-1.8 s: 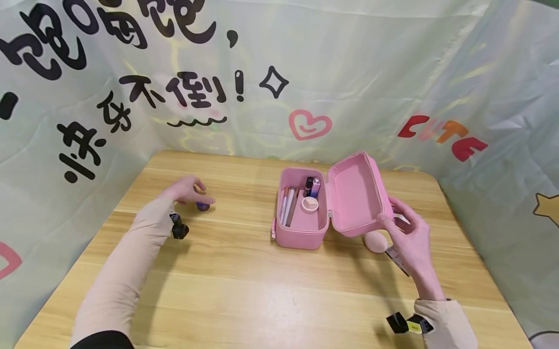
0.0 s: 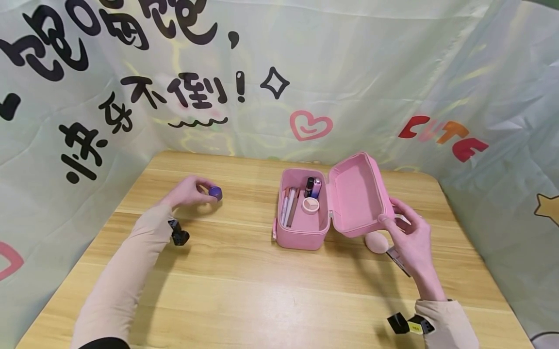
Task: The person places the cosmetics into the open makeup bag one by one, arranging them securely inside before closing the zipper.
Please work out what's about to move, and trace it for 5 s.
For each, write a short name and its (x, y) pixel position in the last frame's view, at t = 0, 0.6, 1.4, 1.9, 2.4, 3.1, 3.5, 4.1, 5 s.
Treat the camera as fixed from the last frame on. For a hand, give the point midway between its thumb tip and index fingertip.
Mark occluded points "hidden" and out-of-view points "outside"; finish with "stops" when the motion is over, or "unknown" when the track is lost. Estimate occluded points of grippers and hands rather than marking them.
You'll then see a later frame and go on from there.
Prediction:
small purple cosmetic jar: (215, 193) (233, 180) (266, 176) (287, 177) (302, 182) (314, 194) (313, 196) stops
left hand: (220, 196) (239, 183) (273, 179) (293, 181) (307, 186) (314, 198) stops

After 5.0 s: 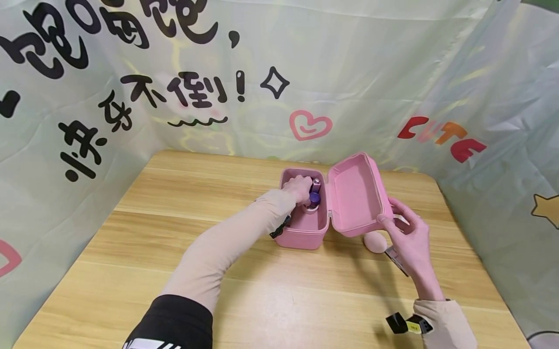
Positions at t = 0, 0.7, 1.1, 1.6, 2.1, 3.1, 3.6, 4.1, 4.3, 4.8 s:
left hand: (313, 197) (312, 195) (310, 186) (306, 180) (291, 168) (292, 166) (291, 169) (290, 170) (288, 171) (284, 177)
right hand: (388, 209) (388, 208) (388, 208) (388, 209) (390, 208) (369, 225) (335, 246) (333, 241) (334, 239) (339, 230)

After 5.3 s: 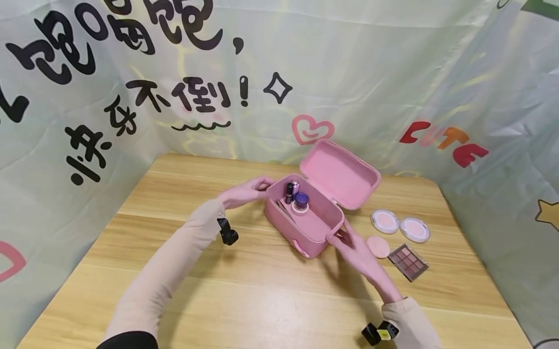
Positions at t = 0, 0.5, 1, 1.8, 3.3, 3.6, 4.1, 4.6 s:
left hand: (279, 191) (274, 198) (273, 202) (270, 208) (263, 212) (258, 207) (258, 206) (256, 211)
right hand: (339, 224) (340, 218) (342, 214) (342, 210) (344, 203) (344, 200) (335, 202) (333, 202)

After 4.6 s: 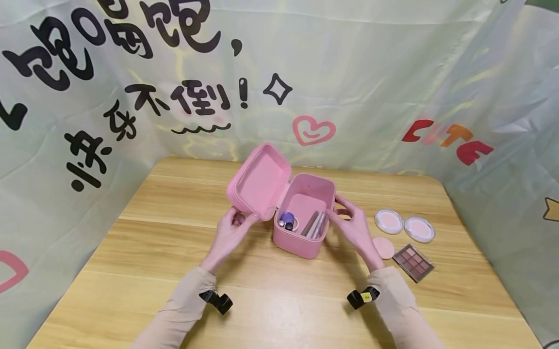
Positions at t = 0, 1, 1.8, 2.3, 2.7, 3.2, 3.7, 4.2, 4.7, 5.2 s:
left hand: (257, 214) (245, 192) stops
right hand: (335, 203) (335, 198) (352, 203) (383, 198) (409, 198) (413, 204) (410, 212) (426, 223) stops

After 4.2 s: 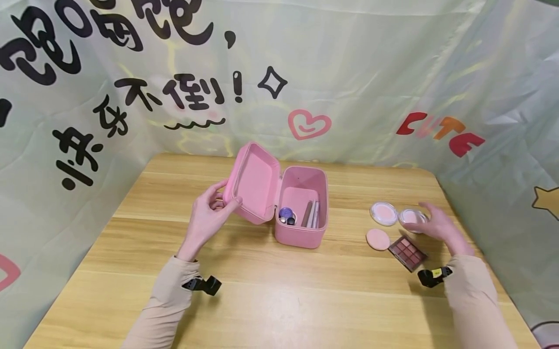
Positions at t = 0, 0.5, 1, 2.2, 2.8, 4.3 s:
round pink powder compact: (412, 220) (412, 220) (413, 219) (382, 196) (339, 176) (293, 193)
right hand: (420, 215) (422, 219) (421, 217) (384, 195) (342, 178) (298, 194)

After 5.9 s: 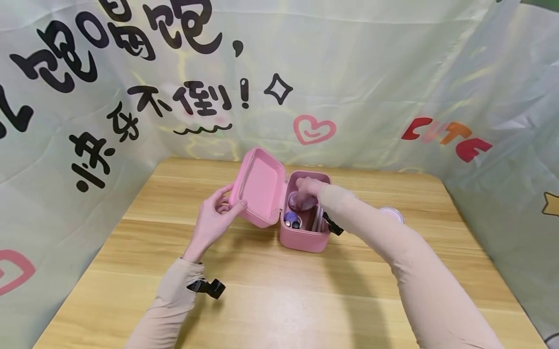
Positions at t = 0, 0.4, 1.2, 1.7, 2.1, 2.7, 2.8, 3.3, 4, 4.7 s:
right hand: (304, 199) (306, 200) (309, 190) (372, 175) (412, 198) (409, 216) (407, 216) (401, 216) (398, 219) (397, 220)

